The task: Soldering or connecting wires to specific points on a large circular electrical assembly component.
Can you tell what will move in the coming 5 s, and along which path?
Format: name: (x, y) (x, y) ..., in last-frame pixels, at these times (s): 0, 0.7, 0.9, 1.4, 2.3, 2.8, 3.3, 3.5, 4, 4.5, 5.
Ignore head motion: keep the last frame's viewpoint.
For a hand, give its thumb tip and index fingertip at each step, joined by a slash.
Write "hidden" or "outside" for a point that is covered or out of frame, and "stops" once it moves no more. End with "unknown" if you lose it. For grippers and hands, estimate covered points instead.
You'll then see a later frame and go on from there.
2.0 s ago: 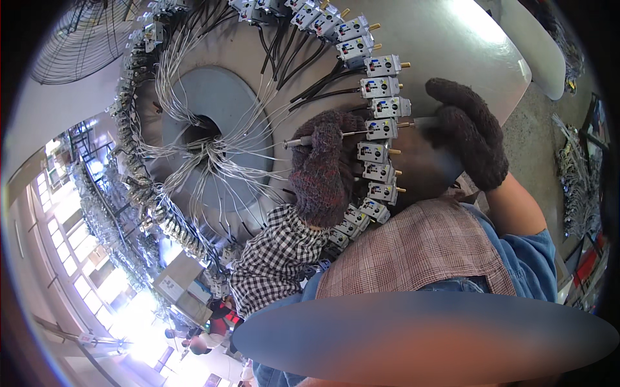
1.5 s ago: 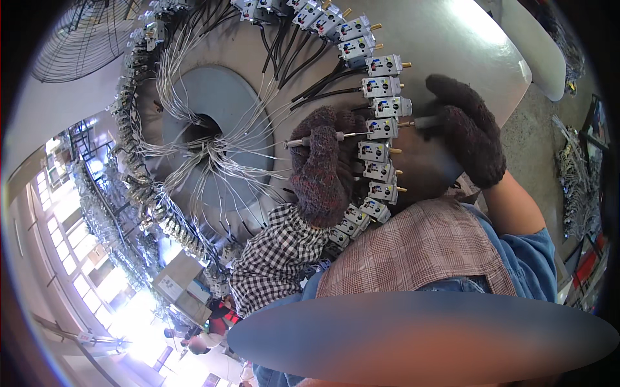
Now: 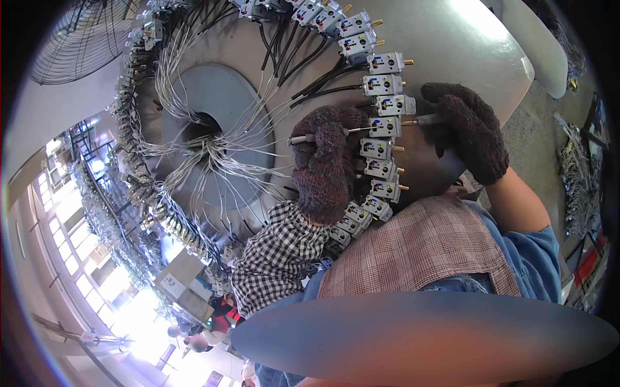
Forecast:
silver precision screwdriver with end cap: (322, 135) (316, 135) (316, 135) (311, 146) (309, 145) (307, 143) (307, 142) (308, 139) (302, 139) stops
gray-handled screwdriver: (431, 119) (429, 120) (428, 119) (433, 122) (417, 147) (415, 150) (415, 144) (415, 145) (410, 146) (409, 142) (407, 141)
left hand: (325, 118)/(364, 117) (317, 119)/(350, 114) (317, 117)/(350, 113) (314, 128)/(355, 124) (304, 134)/(344, 119) (303, 131)/(343, 118) (312, 124)/(336, 127) (316, 124)/(338, 128) (307, 123)/(335, 124) (302, 124)/(345, 121) (301, 121)/(341, 118)
right hand: (446, 94)/(428, 91) (448, 109)/(429, 90) (445, 103)/(429, 86) (455, 117)/(442, 90) (439, 149)/(430, 115) (436, 155)/(430, 119) (436, 136)/(421, 121) (436, 137)/(418, 123) (435, 147)/(426, 113) (430, 140)/(423, 112) (432, 140)/(424, 108)

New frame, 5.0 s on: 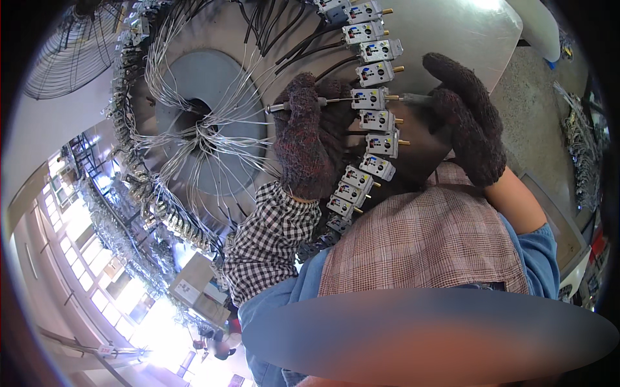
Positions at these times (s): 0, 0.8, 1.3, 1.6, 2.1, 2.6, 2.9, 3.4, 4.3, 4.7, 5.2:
silver precision screwdriver with end cap: (300, 104) (306, 124) (306, 120) (306, 119) (309, 116) (309, 118) (309, 117) (308, 118) (312, 117) (311, 117) (260, 155)
gray-handled screwdriver: (418, 99) (418, 129) (418, 126) (417, 127) (417, 125) (417, 126) (419, 126) (419, 126) (421, 128) (421, 128) (437, 119)
left hand: (299, 87)/(343, 82) (302, 113)/(320, 100) (309, 106)/(329, 98) (311, 101)/(341, 98) (314, 101)/(339, 96) (314, 103)/(340, 98) (312, 100)/(343, 98) (314, 101)/(344, 100) (312, 98)/(347, 100) (315, 98)/(348, 97) (258, 150)/(273, 130)
right hand: (443, 94)/(430, 63) (444, 128)/(430, 101) (440, 120)/(426, 100) (441, 120)/(424, 103) (437, 121)/(425, 101) (441, 110)/(420, 103) (442, 114)/(424, 102) (444, 117)/(425, 101) (445, 121)/(429, 100) (443, 128)/(426, 107) (458, 129)/(439, 95)

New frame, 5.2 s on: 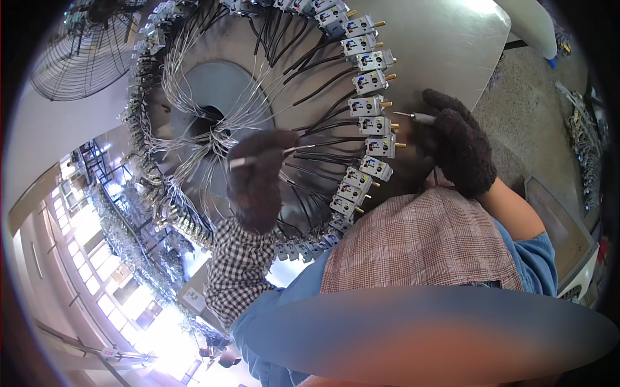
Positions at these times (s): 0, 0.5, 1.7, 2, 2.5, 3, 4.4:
silver precision screwdriver with end cap: (263, 156) (265, 155) (295, 10) stops
gray-handled screwdriver: (424, 118) (402, 90) outside outside outside stops
circular fixture of wired thermostats: (225, 129) (226, 134) (208, 80) stops
left hand: (261, 151)/(275, 133) (274, 144)/(274, 127) outside outside outside outside outside
right hand: (443, 125)/(426, 96) (435, 86)/(386, 76) outside outside outside outside outside

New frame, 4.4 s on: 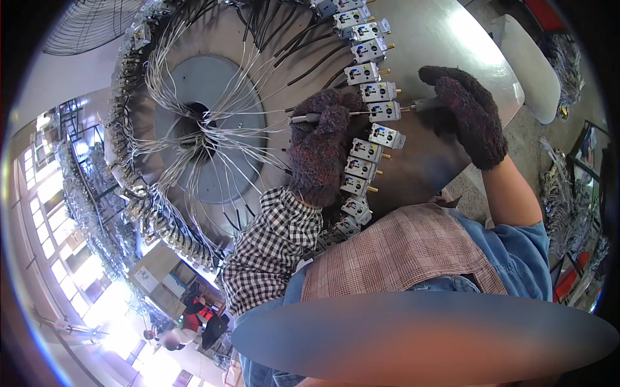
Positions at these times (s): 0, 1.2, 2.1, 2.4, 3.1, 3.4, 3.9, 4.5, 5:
gray-handled screwdriver: (426, 104) (424, 105) (415, 146) (415, 144) (413, 144) stops
left hand: (341, 103)/(356, 98) (329, 100)/(352, 96) (335, 114)/(352, 113) (339, 115)/(349, 113) (337, 108)/(351, 104) (333, 106)/(343, 101) (337, 107)/(348, 102) (333, 104)/(350, 110) (331, 103)/(348, 106)
right hand: (443, 81)/(427, 75) (444, 95)/(428, 72) (438, 147)/(427, 125) (435, 143)/(424, 122) (432, 144)/(430, 119) (415, 162)/(412, 132) (414, 161)/(410, 130) (433, 139)/(418, 125) (431, 139)/(415, 126)

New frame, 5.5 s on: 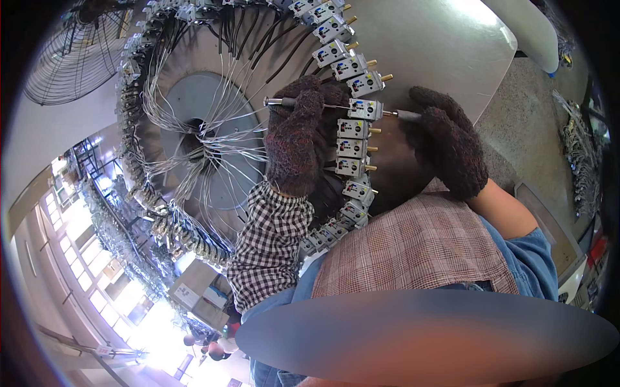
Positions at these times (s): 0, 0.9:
silver precision screwdriver with end cap: (298, 103) (291, 132)
gray-handled screwdriver: (409, 115) (405, 131)
left hand: (312, 92)/(332, 90) (302, 116)/(327, 109)
right hand: (432, 105)/(412, 98) (423, 133)/(416, 105)

